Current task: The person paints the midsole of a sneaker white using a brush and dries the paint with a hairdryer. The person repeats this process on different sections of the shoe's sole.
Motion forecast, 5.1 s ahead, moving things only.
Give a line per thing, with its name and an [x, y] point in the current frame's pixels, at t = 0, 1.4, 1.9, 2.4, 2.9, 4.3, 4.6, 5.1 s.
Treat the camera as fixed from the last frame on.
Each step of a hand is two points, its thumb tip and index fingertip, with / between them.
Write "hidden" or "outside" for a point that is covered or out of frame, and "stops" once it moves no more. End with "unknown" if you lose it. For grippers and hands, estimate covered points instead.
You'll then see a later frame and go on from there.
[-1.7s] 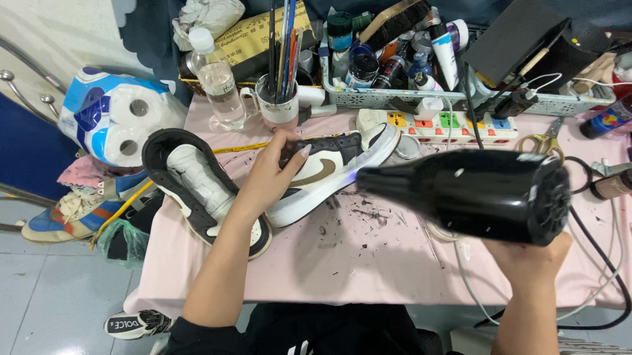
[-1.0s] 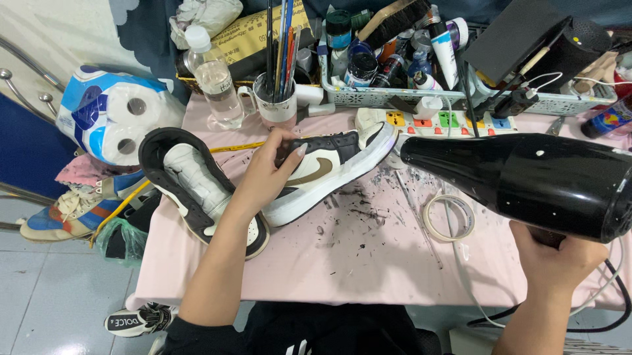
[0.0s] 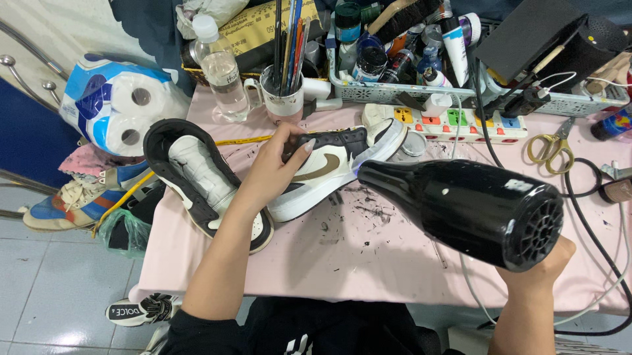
black hair dryer: [469, 209] [518, 186] [551, 144] [531, 147] [482, 194] [523, 153] stops
thin silver paintbrush: [438, 250] [438, 250] [438, 250] [438, 250] [438, 250] [438, 250] [464, 221] [552, 208]
left hand: [311, 147]/[304, 138] [311, 146]/[302, 141] [311, 147]/[304, 142] [312, 147]/[303, 142] [311, 147]/[302, 142] [311, 146]/[301, 141] [312, 145]/[304, 142] [303, 136]/[297, 130]
right hand: [501, 217]/[508, 209] [506, 213]/[540, 194] [535, 192]/[561, 183] [518, 196]/[541, 186] [482, 212]/[510, 198] [521, 197]/[554, 183] [426, 217]/[435, 200] [468, 184]/[474, 170]

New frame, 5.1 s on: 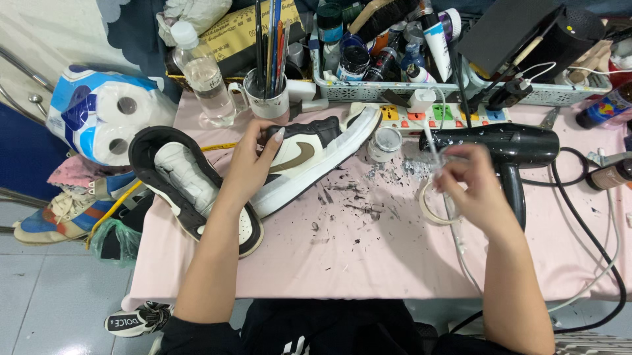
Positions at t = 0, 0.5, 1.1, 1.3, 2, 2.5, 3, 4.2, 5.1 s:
thin silver paintbrush: [439, 170] [434, 153] [445, 117] [449, 133] [400, 133] [447, 124] [411, 158] [372, 177] [411, 129]
right hand: [443, 174]/[449, 160] [437, 134]/[420, 110] [440, 125]/[432, 98] [453, 115]/[441, 113] [400, 136]/[408, 138] [465, 108]/[452, 129] [424, 154]/[428, 165] [375, 173]/[380, 179] [423, 124]/[429, 134]

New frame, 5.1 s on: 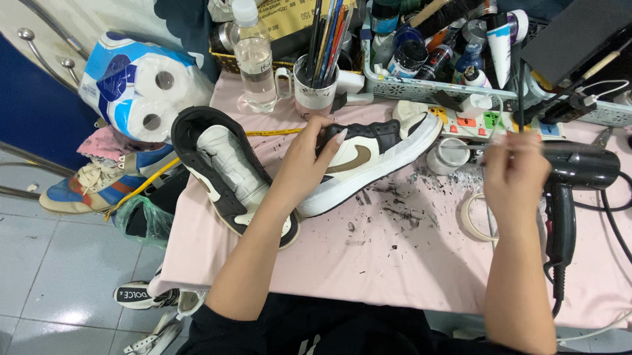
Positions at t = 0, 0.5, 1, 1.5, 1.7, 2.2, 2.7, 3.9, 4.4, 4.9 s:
thin silver paintbrush: [509, 148] [420, 193] [365, 226] [406, 253] [400, 214] [424, 227] [457, 204] [442, 196] [423, 203] [426, 236]
right hand: [493, 137]/[498, 148] [401, 187]/[406, 194] [370, 216]/[377, 223] [378, 220]/[385, 229] [387, 207]/[392, 216] [408, 205]/[416, 213] [438, 188]/[443, 195] [422, 185]/[425, 192] [405, 194]/[410, 200] [398, 206]/[406, 213]

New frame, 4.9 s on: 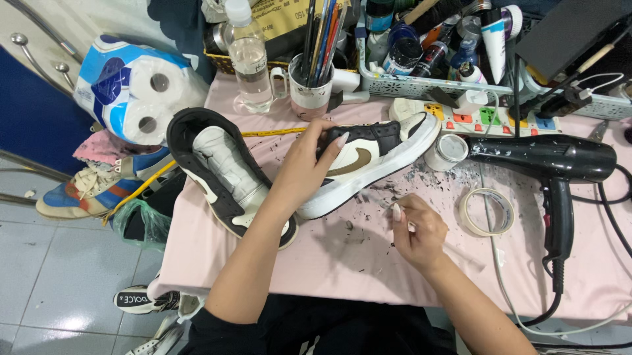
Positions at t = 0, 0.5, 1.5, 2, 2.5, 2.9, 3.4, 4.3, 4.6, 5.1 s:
thin silver paintbrush: [427, 235] [468, 202] [469, 203] [530, 186] [490, 152] [493, 152] [548, 150] [513, 182] [460, 221] [474, 191]
right hand: [398, 205]/[406, 213] [458, 179]/[464, 187] [449, 180]/[461, 191] [509, 163]/[511, 173] [467, 148]/[477, 148] [470, 151]/[480, 156] [543, 136]/[544, 152] [492, 161]/[499, 168] [431, 194]/[443, 199] [466, 174]/[474, 184]

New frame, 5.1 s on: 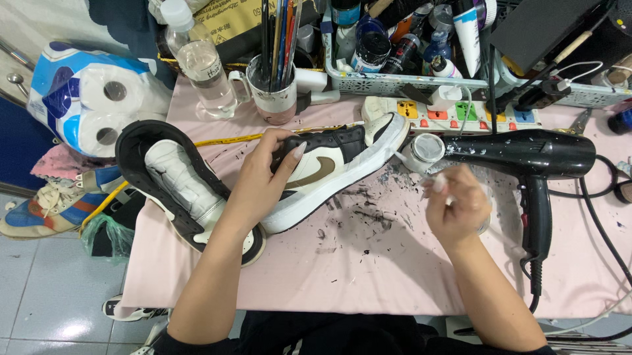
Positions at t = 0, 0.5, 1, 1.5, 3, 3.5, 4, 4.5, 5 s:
thin silver paintbrush: [446, 195] [473, 198] [468, 198] [458, 204] [478, 181] [466, 195] [469, 178] [479, 173] [485, 174]
right hand: [437, 177]/[447, 187] [455, 173]/[462, 179] [446, 174]/[449, 181] [431, 180]/[431, 191] [453, 162]/[460, 169] [436, 174]/[442, 182] [451, 157]/[462, 167] [458, 152]/[462, 163] [468, 150]/[475, 160]

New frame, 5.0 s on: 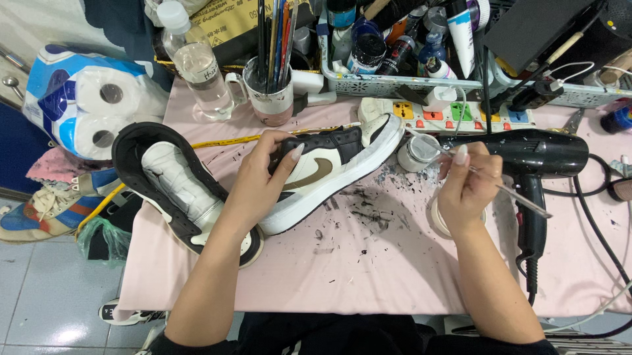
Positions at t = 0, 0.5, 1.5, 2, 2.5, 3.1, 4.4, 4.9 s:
black and white sneaker with brown swoosh: [329, 173] [329, 173] [334, 175] stops
thin silver paintbrush: [479, 174] [510, 175] [460, 149] [543, 150] [525, 153] [506, 172] [480, 223] [490, 223]
left hand: [298, 153]/[291, 142] [297, 153]/[290, 144] [300, 153]/[298, 139] [305, 156]/[309, 139] [304, 153]/[306, 135] stops
right hand: [462, 150]/[469, 160] [491, 155]/[492, 162] [443, 147]/[453, 149] [532, 138]/[530, 144] [528, 146]/[524, 153] [486, 163]/[491, 172] [450, 197]/[460, 206] [461, 190]/[471, 202]

